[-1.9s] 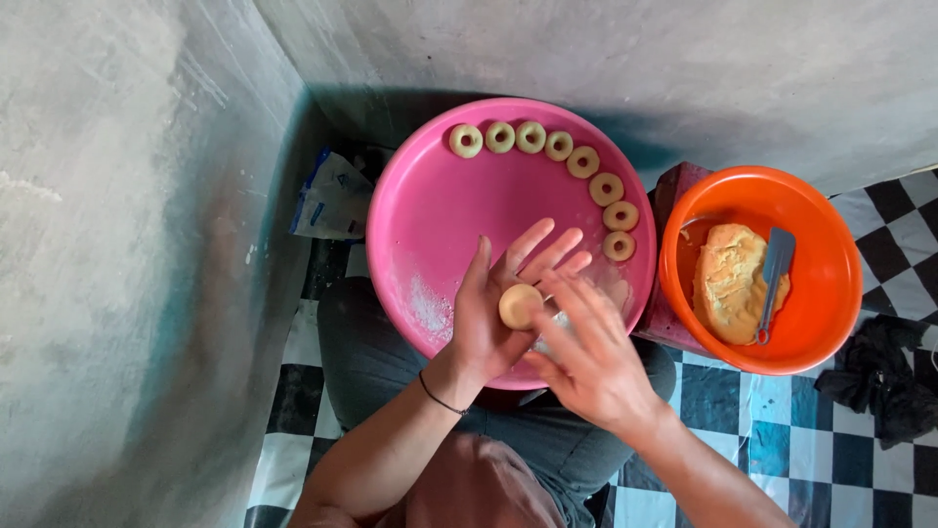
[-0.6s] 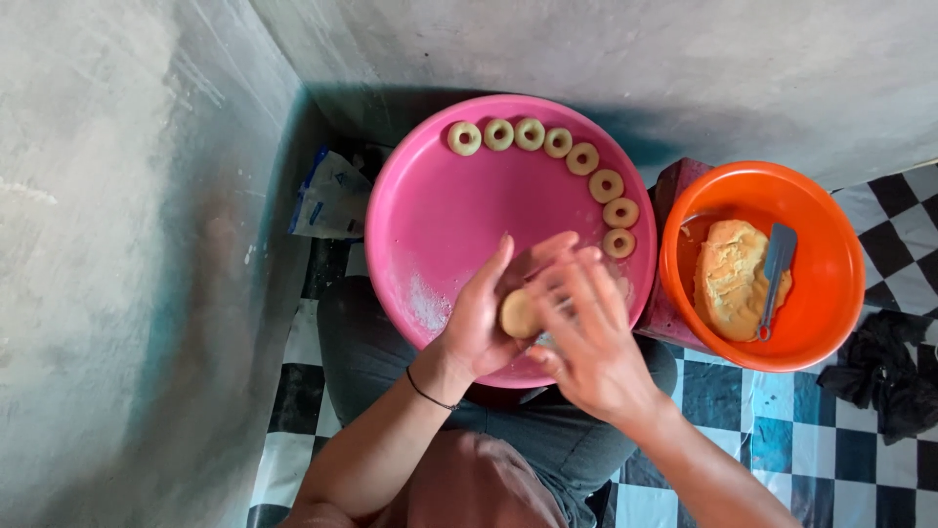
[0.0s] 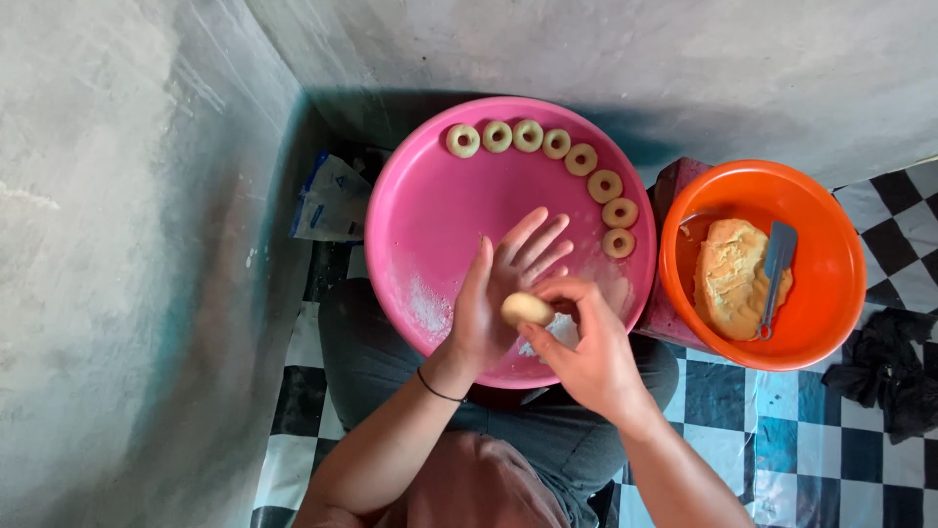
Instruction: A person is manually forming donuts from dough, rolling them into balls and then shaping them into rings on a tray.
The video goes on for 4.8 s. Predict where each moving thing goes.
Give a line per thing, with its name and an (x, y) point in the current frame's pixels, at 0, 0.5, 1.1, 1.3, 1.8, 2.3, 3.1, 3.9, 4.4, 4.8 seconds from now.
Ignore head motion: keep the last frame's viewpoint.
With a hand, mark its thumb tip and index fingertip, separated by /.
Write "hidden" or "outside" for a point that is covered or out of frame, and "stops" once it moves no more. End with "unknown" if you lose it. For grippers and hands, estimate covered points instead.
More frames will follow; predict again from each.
small round piece of donut dough: (528, 309) (540, 237) (543, 230) (548, 215) (540, 225) (548, 220) (542, 232) (517, 261) (520, 273) (503, 268)
left hand: (484, 240)/(541, 210) (478, 224)/(473, 209) (473, 218)/(470, 199) (471, 221)/(469, 204) (472, 220)/(470, 203) (472, 223)/(470, 204) (472, 219)/(469, 202) (507, 231)/(535, 211) (502, 245)/(536, 220) (483, 232)/(519, 211)
right hand: (522, 327)/(545, 288) (531, 237)/(542, 220) (532, 229)/(538, 224) (534, 219)/(547, 194) (529, 230)/(540, 211) (537, 228)/(554, 199) (530, 234)/(542, 216) (537, 282)/(537, 252) (535, 300)/(518, 274) (553, 315)/(546, 290)

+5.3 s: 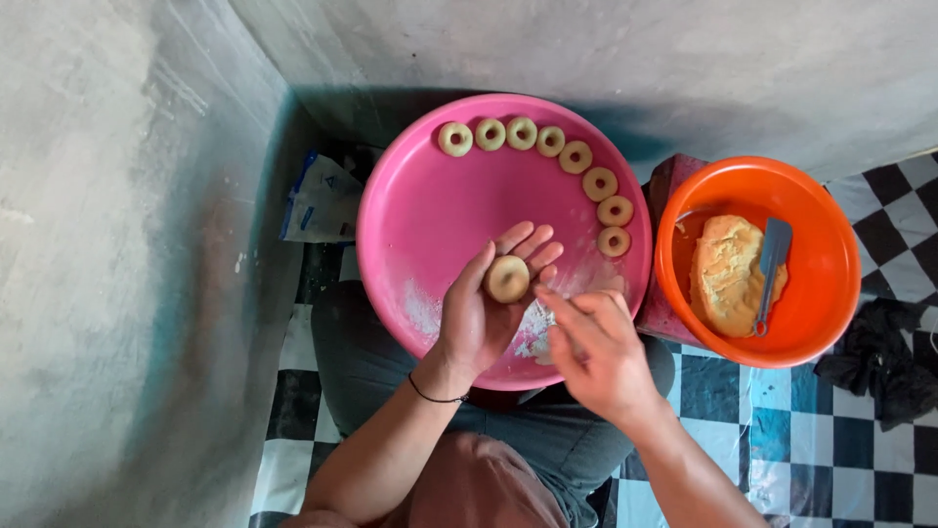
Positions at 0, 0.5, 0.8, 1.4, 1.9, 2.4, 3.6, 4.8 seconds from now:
small round piece of donut dough: (507, 279) (520, 291) (516, 296) (494, 296) (503, 302) (549, 280) (535, 286) (535, 297)
left hand: (489, 243)/(527, 225) (512, 259)/(541, 232) (497, 253)/(532, 238) (499, 287)/(505, 217) (489, 255)/(527, 230) (537, 294)/(546, 269) (521, 280)/(541, 289) (517, 275)/(551, 283)
right hand: (550, 323)/(538, 292) (551, 301)/(543, 271) (522, 311)/(524, 292) (541, 335)/(535, 313) (534, 338)/(515, 313) (545, 296)/(558, 268) (544, 292)/(529, 268) (547, 296)/(539, 272)

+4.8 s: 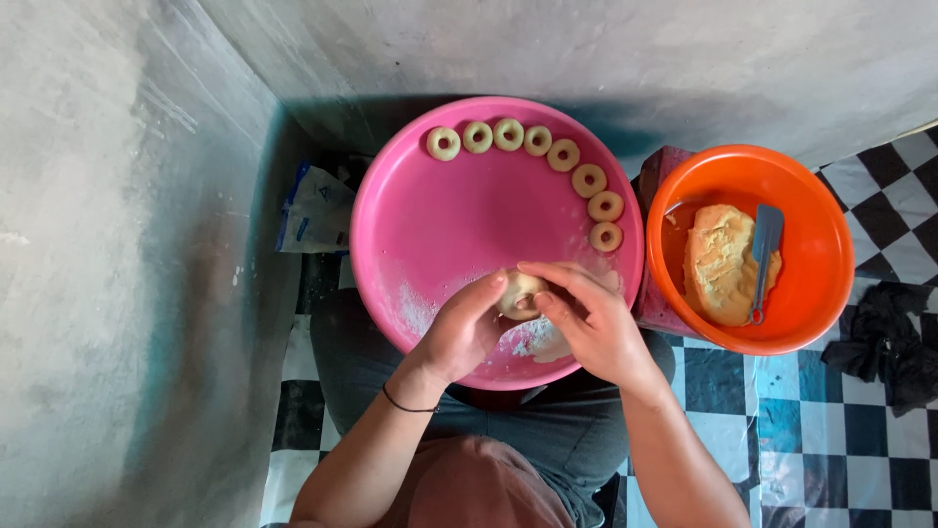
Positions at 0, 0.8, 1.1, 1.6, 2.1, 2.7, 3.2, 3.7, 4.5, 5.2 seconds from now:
small round piece of donut dough: (522, 295) (523, 293) (522, 295) (519, 288) (512, 279) (501, 290) (508, 294) (502, 283) (500, 295) (509, 285)
left hand: (502, 273)/(537, 280) (503, 269)/(542, 281) (499, 269)/(540, 286) (497, 245)/(543, 243) (501, 257)/(530, 255) (499, 266)/(520, 272) (495, 269)/(529, 232) (484, 255)/(512, 245) (500, 250)/(536, 256) (499, 248)/(535, 248)
right hand: (534, 293)/(524, 269) (535, 291)/(527, 263) (531, 297)/(528, 267) (539, 281)/(536, 258) (517, 328)/(511, 298) (520, 338)/(503, 289) (531, 297)/(532, 262) (528, 317)/(521, 297) (503, 323)/(501, 295) (521, 311)/(510, 288)

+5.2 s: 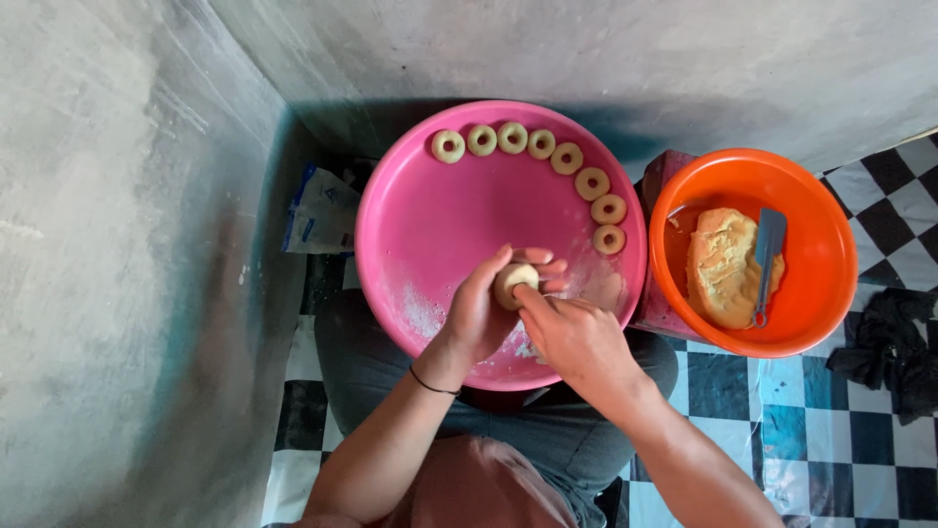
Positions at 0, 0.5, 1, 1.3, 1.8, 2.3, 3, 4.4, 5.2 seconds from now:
left hand: (506, 249)/(542, 250) (502, 254)/(527, 256) (487, 249)/(520, 240) (487, 252)/(523, 236) (500, 257)/(539, 236) (482, 252)/(517, 232) (498, 249)/(534, 233) (486, 253)/(515, 225) (492, 249)/(520, 250)
right hand: (527, 312)/(517, 289) (522, 317)/(512, 295) (498, 323)/(496, 269) (486, 330)/(483, 281) (491, 322)/(497, 266) (499, 336)/(492, 288) (517, 299)/(520, 279) (519, 309)/(528, 272) (513, 302)/(511, 283)

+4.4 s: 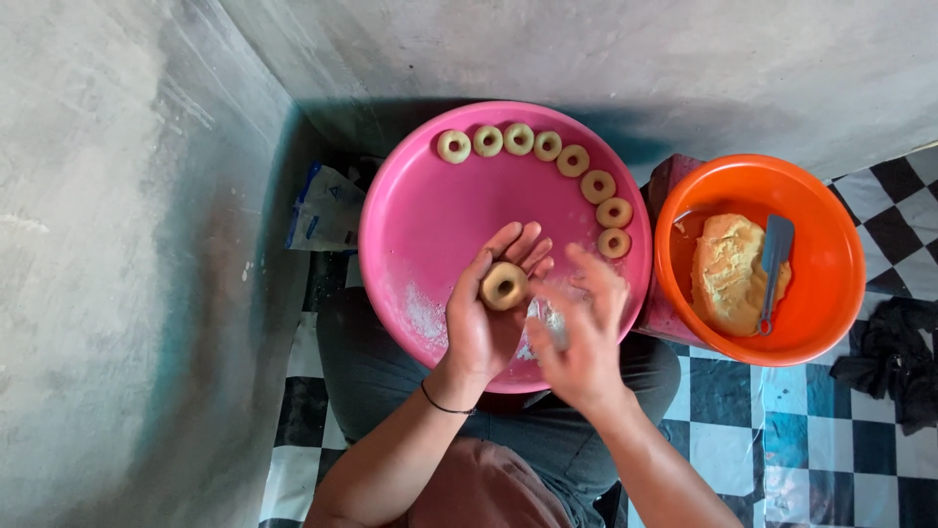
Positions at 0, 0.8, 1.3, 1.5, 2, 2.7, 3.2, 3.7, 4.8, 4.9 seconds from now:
left hand: (489, 255)/(518, 226) (494, 250)/(523, 252) (509, 258)/(550, 236) (503, 256)/(540, 234) (511, 253)/(543, 255) (506, 251)/(543, 230) (511, 255)/(546, 233) (499, 252)/(536, 239) (496, 247)/(541, 231) (494, 251)/(531, 227)
right hand: (521, 311)/(531, 274) (516, 304)/(514, 285) (527, 306)/(523, 262) (542, 299)/(541, 258) (520, 311)/(521, 289) (524, 300)/(518, 257) (524, 306)/(524, 286) (515, 313)/(517, 274) (498, 319)/(495, 279) (525, 302)/(517, 267)

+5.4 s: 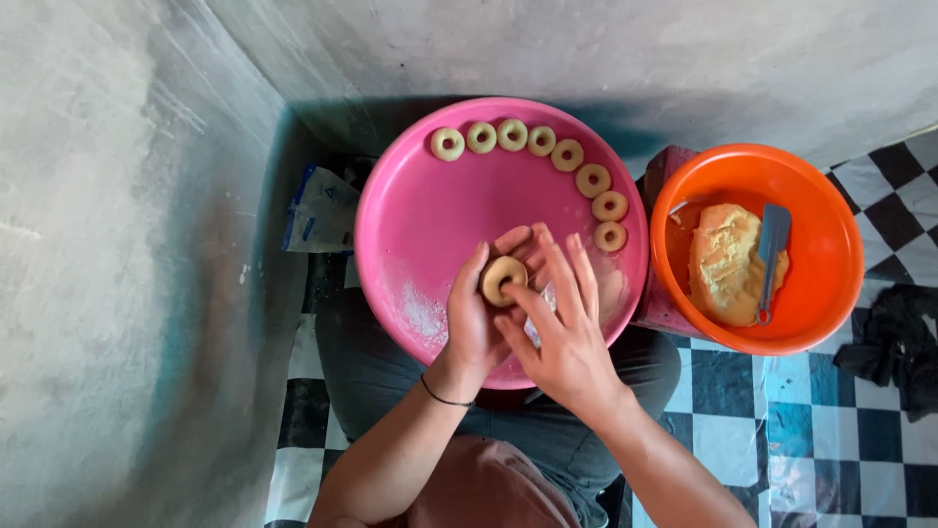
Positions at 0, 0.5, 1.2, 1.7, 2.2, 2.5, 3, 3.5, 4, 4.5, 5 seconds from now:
left hand: (484, 244)/(529, 230) (503, 254)/(522, 258) (490, 246)/(524, 237) (485, 253)/(520, 222) (492, 252)/(530, 221) (487, 254)/(521, 233) (507, 257)/(522, 234) (498, 254)/(514, 237) (496, 256)/(522, 226) (495, 261)/(513, 217) (495, 263)/(519, 267)
right hand: (500, 311)/(507, 284) (522, 304)/(513, 282) (516, 299)/(514, 251) (509, 305)/(501, 258) (524, 301)/(519, 262) (505, 312)/(508, 286) (520, 316)/(511, 288) (504, 307)/(502, 289) (513, 311)/(525, 257) (512, 311)/(515, 277) (511, 322)/(499, 297)

